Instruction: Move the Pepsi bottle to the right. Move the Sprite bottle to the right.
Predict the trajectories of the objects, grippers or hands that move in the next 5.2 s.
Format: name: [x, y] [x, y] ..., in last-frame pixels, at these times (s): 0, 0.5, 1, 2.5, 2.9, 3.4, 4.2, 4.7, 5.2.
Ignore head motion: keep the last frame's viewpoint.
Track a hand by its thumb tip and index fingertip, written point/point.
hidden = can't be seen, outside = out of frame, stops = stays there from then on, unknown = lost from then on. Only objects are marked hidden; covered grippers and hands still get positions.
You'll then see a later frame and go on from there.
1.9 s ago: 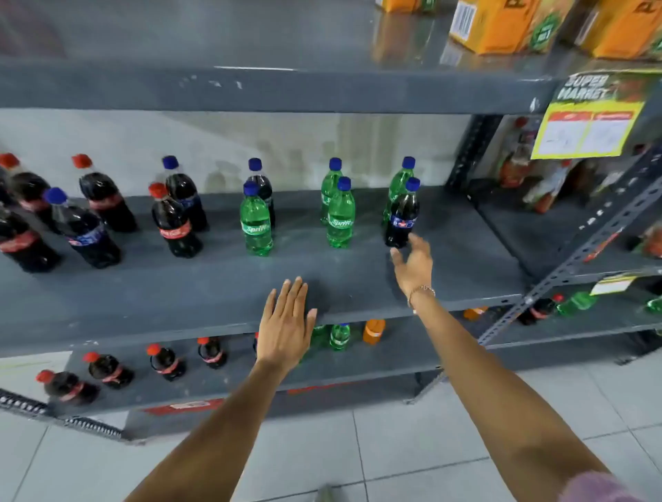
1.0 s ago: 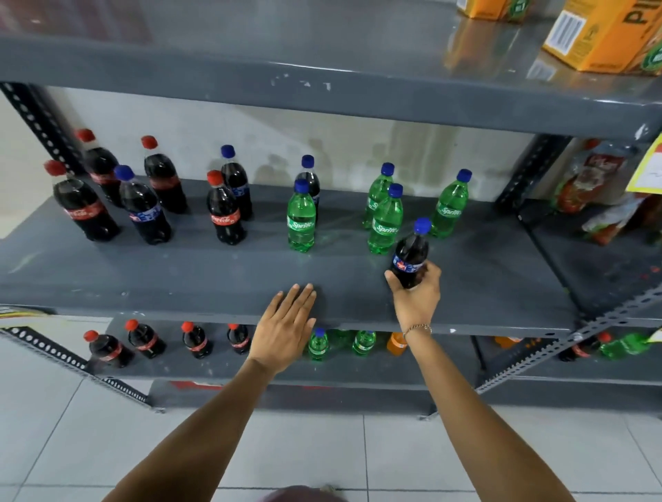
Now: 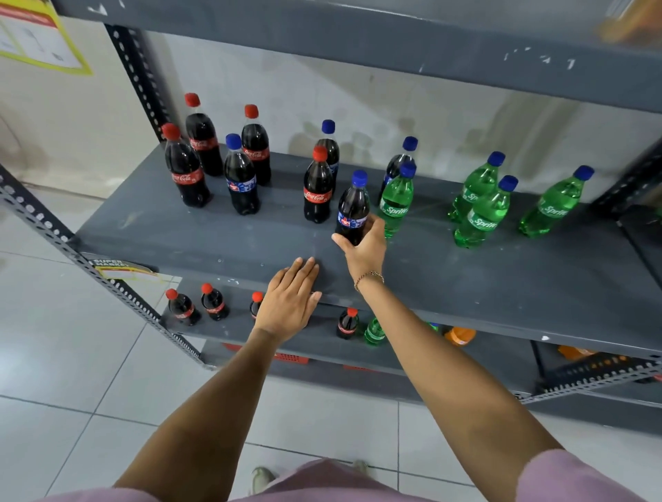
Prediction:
Pepsi bottle with blue cap: [353, 211] [352, 211] [352, 211] [352, 211] [352, 211] [352, 211] [366, 208] [397, 199] [398, 201]
green Sprite bottle: [396, 201] [395, 202] [402, 220] [550, 226] [548, 228] [552, 239] stops
left hand: [316, 288]/[309, 271] [315, 287]/[310, 270] [326, 289]/[317, 270] [437, 306]/[420, 288] [437, 306]/[422, 289] [359, 291]/[345, 273] [329, 288]/[319, 271] [329, 287]/[321, 270] [297, 285]/[290, 265]
right hand: [335, 241]/[363, 226] [374, 228]/[398, 217] [388, 240]/[410, 228] [535, 250]/[556, 246] [535, 249]/[559, 245] [456, 255]/[461, 251] [354, 233]/[372, 220] [384, 223]/[398, 210] [355, 242]/[354, 232]

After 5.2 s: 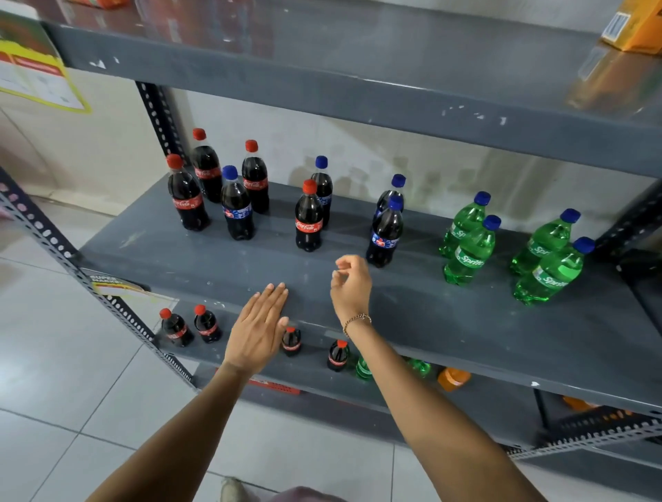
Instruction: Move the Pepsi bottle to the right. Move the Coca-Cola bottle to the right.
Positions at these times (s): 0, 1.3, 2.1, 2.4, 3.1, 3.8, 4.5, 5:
Coca-Cola bottle with red cap: [308, 218] [204, 222] [199, 217] [199, 217] [199, 217] [200, 215] [237, 204] [237, 203]
Pepsi bottle with blue cap: [236, 206] [236, 206] [234, 204] [242, 209] [306, 219] stops
left hand: [279, 312]/[276, 292] [171, 282]/[175, 270] stops
right hand: [341, 272]/[340, 262] [185, 242]/[211, 221] [225, 229]/[245, 217] [242, 237]/[255, 223] [304, 245]/[318, 230] [184, 245]/[211, 230] [222, 229]/[243, 222] [221, 229]/[243, 222]

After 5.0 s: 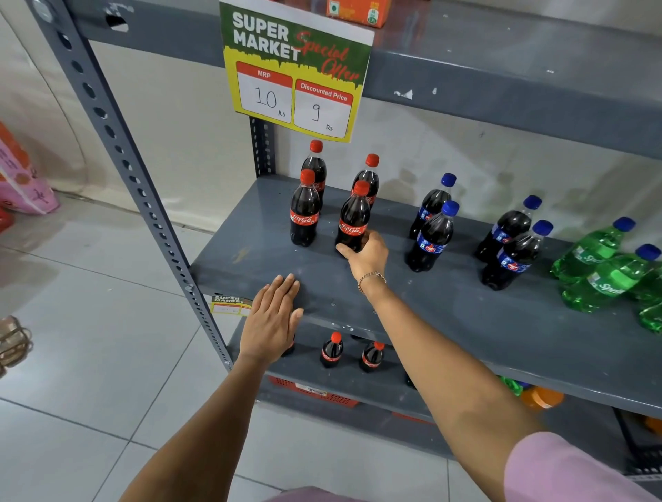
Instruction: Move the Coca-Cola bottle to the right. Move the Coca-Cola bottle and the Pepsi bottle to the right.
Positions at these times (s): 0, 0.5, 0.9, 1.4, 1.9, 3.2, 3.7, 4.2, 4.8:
left hand: [299, 304]/[292, 287] [293, 277]/[291, 282] [308, 247]/[278, 222] [306, 242]/[282, 231] [361, 255]/[328, 231] [441, 268]/[415, 241] [435, 267]/[409, 249] [514, 291]/[478, 259] [518, 279]/[490, 258]
right hand: [338, 246]/[358, 239] [343, 257]/[371, 239] [341, 255]/[362, 236] [343, 255]/[362, 236] [413, 270]/[438, 265] [488, 286]/[514, 270] [494, 283]/[510, 268] [588, 300]/[626, 305] [584, 305]/[600, 289]

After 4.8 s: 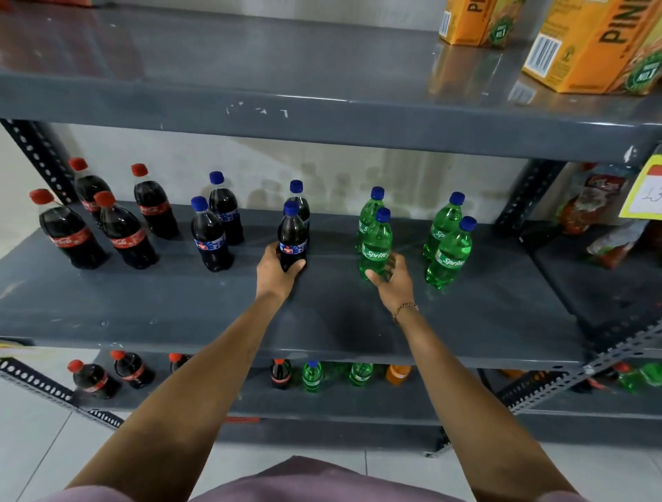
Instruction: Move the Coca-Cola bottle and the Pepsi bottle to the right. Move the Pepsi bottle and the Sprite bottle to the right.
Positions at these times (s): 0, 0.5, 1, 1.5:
left hand: [302, 261]/[281, 246] [301, 277]/[276, 264] [368, 282]/[339, 253] [380, 268]/[358, 245]
right hand: [367, 273]/[383, 256] [370, 279]/[390, 261] [425, 284]/[459, 277] [432, 278]/[453, 266]

